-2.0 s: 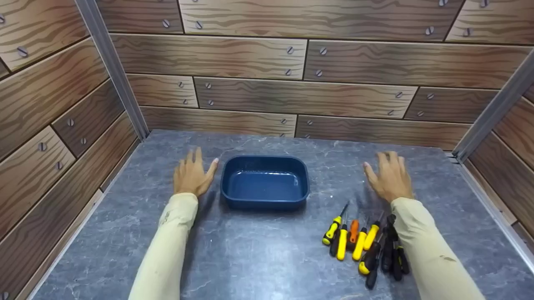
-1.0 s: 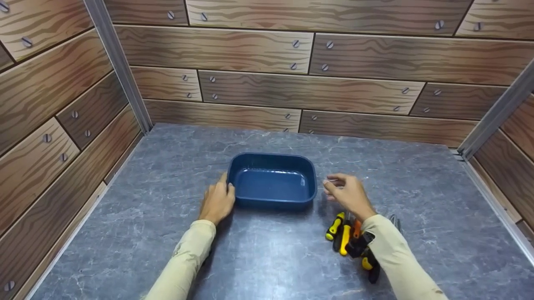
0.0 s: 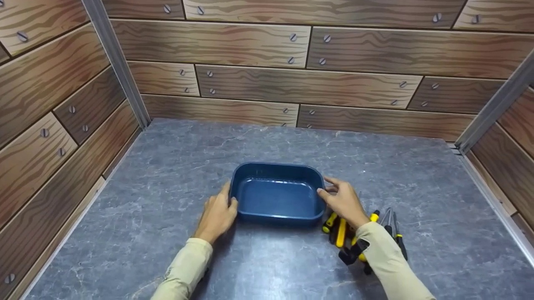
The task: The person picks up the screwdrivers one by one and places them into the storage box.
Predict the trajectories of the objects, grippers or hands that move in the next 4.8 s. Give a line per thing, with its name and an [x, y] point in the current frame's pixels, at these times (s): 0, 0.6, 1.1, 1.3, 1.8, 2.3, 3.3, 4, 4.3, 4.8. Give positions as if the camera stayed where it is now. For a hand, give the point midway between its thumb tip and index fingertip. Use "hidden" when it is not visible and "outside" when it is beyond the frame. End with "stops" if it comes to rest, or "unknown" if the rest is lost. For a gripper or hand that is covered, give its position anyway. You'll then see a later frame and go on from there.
small black screwdriver with yellow collar: [400, 238] [400, 238] [400, 238] [400, 238] [400, 238] [398, 239] [399, 211] [296, 186] [284, 204] [280, 217]
left hand: [242, 191] [254, 194] [266, 206] stops
right hand: [328, 186] [330, 191] [338, 191] [359, 195] [404, 224] [405, 244] [401, 214] [307, 195] [295, 209] [291, 221]

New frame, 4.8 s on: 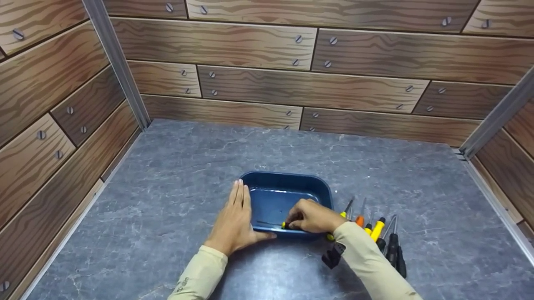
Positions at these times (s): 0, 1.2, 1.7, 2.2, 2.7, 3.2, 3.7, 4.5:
slim black screwdriver: [400, 252] [400, 252] [400, 252] [400, 252] [400, 253] [406, 255] [402, 225] [323, 183]
right hand: [295, 227] [307, 212] [381, 202] [409, 243] [407, 252] [407, 252] [403, 221] [327, 187]

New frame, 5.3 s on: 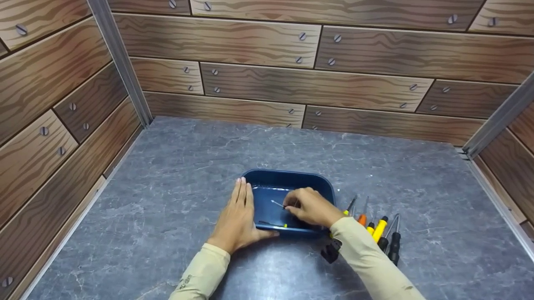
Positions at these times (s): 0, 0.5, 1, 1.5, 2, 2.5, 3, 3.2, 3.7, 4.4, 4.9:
slim black screwdriver: [287, 208] [283, 216] [283, 219] [283, 221] [287, 222] stops
black screwdriver with ribbed handle: [395, 239] [395, 239] [395, 239] [395, 239] [395, 239] [395, 239] [395, 239] [395, 239] [395, 239] [403, 233] [389, 206]
right hand: [291, 211] [289, 218] [287, 221] [288, 223] [297, 209] [365, 187] [404, 216] [404, 231] [401, 241] [405, 231] [392, 205]

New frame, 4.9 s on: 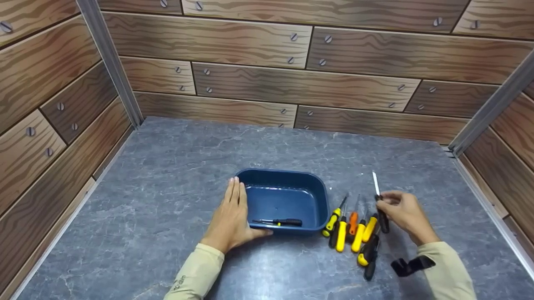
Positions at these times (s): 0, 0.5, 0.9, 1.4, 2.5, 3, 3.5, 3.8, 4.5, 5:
black screwdriver with ribbed handle: [380, 203] [341, 186] [312, 182] [287, 196] [281, 215] stops
right hand: [382, 202] [344, 187] [317, 187] [294, 200] [287, 216] [288, 216] [305, 195] [336, 185] [384, 232] [380, 240]

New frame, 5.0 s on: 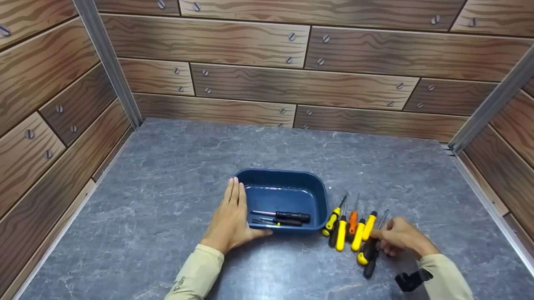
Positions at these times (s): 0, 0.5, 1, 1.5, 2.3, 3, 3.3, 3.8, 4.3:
long black screwdriver with yellow end cap: [375, 236] [378, 233] [378, 221] [360, 203] [314, 180] [289, 198] [286, 205] stops
right hand: [380, 239] [381, 236] [381, 222] [363, 206] [319, 182] [295, 199] [293, 205] [292, 209] [295, 204]

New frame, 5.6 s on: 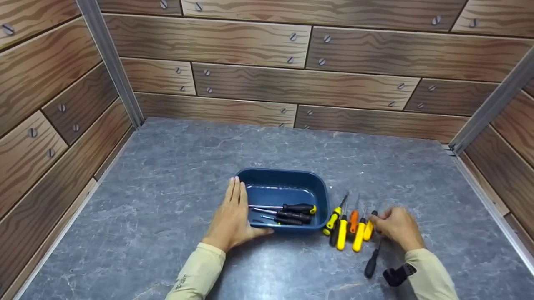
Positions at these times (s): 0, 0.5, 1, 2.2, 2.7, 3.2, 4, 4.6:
yellow screwdriver with black collar: [372, 219] [373, 218] [377, 199] [290, 191] [287, 200] stops
right hand: [379, 223] [378, 224] [378, 204] [298, 195] [294, 203] [295, 203] [349, 191] [364, 215]

